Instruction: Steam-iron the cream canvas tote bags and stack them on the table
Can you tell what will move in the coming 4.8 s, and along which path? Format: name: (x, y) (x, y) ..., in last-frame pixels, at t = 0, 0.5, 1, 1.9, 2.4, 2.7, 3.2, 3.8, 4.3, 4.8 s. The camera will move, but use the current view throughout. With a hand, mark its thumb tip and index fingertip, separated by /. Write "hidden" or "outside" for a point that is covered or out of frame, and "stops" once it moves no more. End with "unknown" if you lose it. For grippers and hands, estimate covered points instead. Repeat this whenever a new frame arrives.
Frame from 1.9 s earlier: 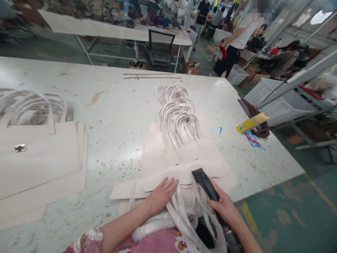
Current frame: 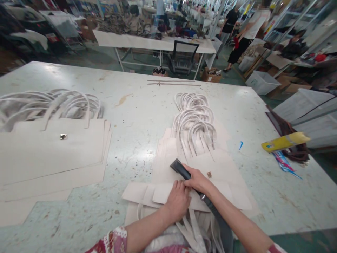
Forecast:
black handheld tool with hose: (183, 171) (186, 167) (172, 160) (226, 168) (231, 155) (236, 162) (272, 208) (243, 220) (207, 198) (184, 189)
bundle of cream tote bags: (174, 202) (173, 200) (176, 198) (186, 195) (186, 195) (186, 195) (184, 200) (181, 202) (181, 200) (180, 198)
cream tote bag with clasp: (203, 171) (203, 171) (203, 171) (204, 168) (206, 163) (207, 165) (201, 189) (196, 189) (204, 192) (202, 189)
left hand: (191, 197)/(190, 186) (193, 191)/(191, 180) (192, 191)/(194, 182) (187, 172)/(188, 163) (189, 166)/(187, 158) (194, 161)/(192, 159) (202, 209)/(211, 201) (193, 208)/(205, 199) (186, 207)/(192, 195) (190, 213)/(193, 202)
right hand: (190, 185)/(183, 166) (188, 174)/(182, 159) (176, 173)/(174, 155) (223, 172)/(224, 160) (228, 156)/(229, 151) (234, 164)/(235, 159) (272, 225)/(276, 206) (244, 231)/(250, 218) (214, 218)/(205, 189) (197, 203)/(179, 186)

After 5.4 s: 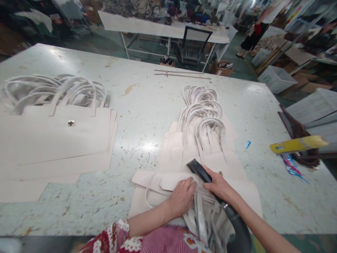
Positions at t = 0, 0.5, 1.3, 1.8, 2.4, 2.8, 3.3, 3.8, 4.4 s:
black handheld tool with hose: (202, 173) (215, 173) (213, 174) (238, 164) (243, 155) (219, 171) (229, 170) (222, 180) (198, 175)
bundle of cream tote bags: (184, 191) (186, 187) (192, 188) (196, 181) (197, 181) (192, 185) (192, 183) (182, 194) (182, 194)
cream tote bag with clasp: (205, 185) (204, 183) (204, 182) (201, 180) (201, 180) (204, 185) (201, 183) (196, 190) hidden
cream tote bag with clasp: (213, 165) (213, 165) (213, 165) (213, 165) (213, 165) (213, 165) (208, 166) (201, 177) (199, 171)
left hand: (192, 198)/(197, 186) (195, 187)/(196, 178) (194, 170)/(197, 170) (204, 178)/(202, 169) (204, 179)/(201, 169) (205, 195)/(207, 181) (192, 168)/(188, 156) (184, 172)/(188, 163) (186, 164)/(190, 158)
right hand: (206, 184)/(200, 163) (214, 182)/(213, 163) (214, 185)/(214, 167) (235, 166)/(236, 161) (241, 154)/(242, 151) (226, 182)/(220, 163) (225, 180)/(230, 166) (218, 188)/(227, 179) (202, 191)/(204, 172)

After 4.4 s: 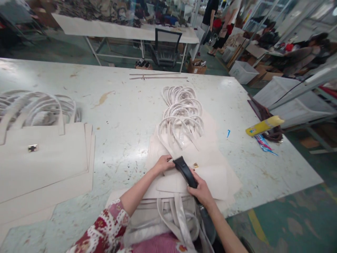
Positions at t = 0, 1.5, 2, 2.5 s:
black handheld tool with hose: (187, 174) (200, 181) (218, 181) (246, 225)
bundle of cream tote bags: (166, 200) (175, 207) (183, 201) (172, 193)
cream tote bag with clasp: (190, 169) (198, 181) (197, 181) hidden
left hand: (174, 165)/(178, 159) (188, 220)/(195, 208) (179, 199)/(192, 178) (165, 186)/(169, 171)
right hand: (193, 189)/(192, 169) (202, 195)/(201, 173) (219, 195)/(221, 175) (243, 238)/(248, 219)

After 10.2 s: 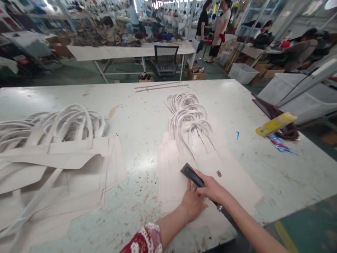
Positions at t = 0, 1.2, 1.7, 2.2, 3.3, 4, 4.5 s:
black handheld tool with hose: (194, 177) (216, 180) (229, 175) (247, 174) (196, 201) (182, 169) (169, 165)
cream tote bag with clasp: (219, 183) (200, 201) (201, 188) (206, 193) (188, 211) (183, 198) (184, 204)
left hand: (211, 210)/(212, 191) (181, 198)/(186, 194) (187, 165)/(183, 159) (197, 194)/(197, 198) (168, 201)/(171, 181) (184, 209)/(190, 195) (185, 200)/(186, 188)
right hand: (202, 191)/(194, 170) (217, 187)/(215, 170) (232, 183)/(234, 175) (245, 178)/(249, 169) (208, 216)/(193, 191) (185, 178)/(184, 161) (170, 173)/(168, 156)

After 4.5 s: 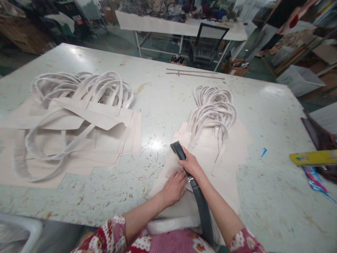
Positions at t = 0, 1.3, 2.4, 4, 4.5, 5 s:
black handheld tool with hose: (181, 154) (262, 189) (239, 225) (181, 148) (234, 161) (243, 165)
cream tote bag with clasp: (184, 193) (209, 196) (195, 209) (190, 193) stops
cream tote bag with clasp: (203, 169) (204, 171) (194, 188) (192, 183) (193, 181) (193, 181)
left hand: (187, 191)/(190, 181) (194, 180)/(199, 178) (186, 201)/(194, 199) (185, 176)/(191, 172) (195, 147)/(192, 143) unknown
right hand: (180, 162)/(182, 146) (260, 202)/(266, 190) outside/(243, 217) (184, 157)/(182, 142) (233, 167)/(237, 158) (242, 161)/(244, 155)

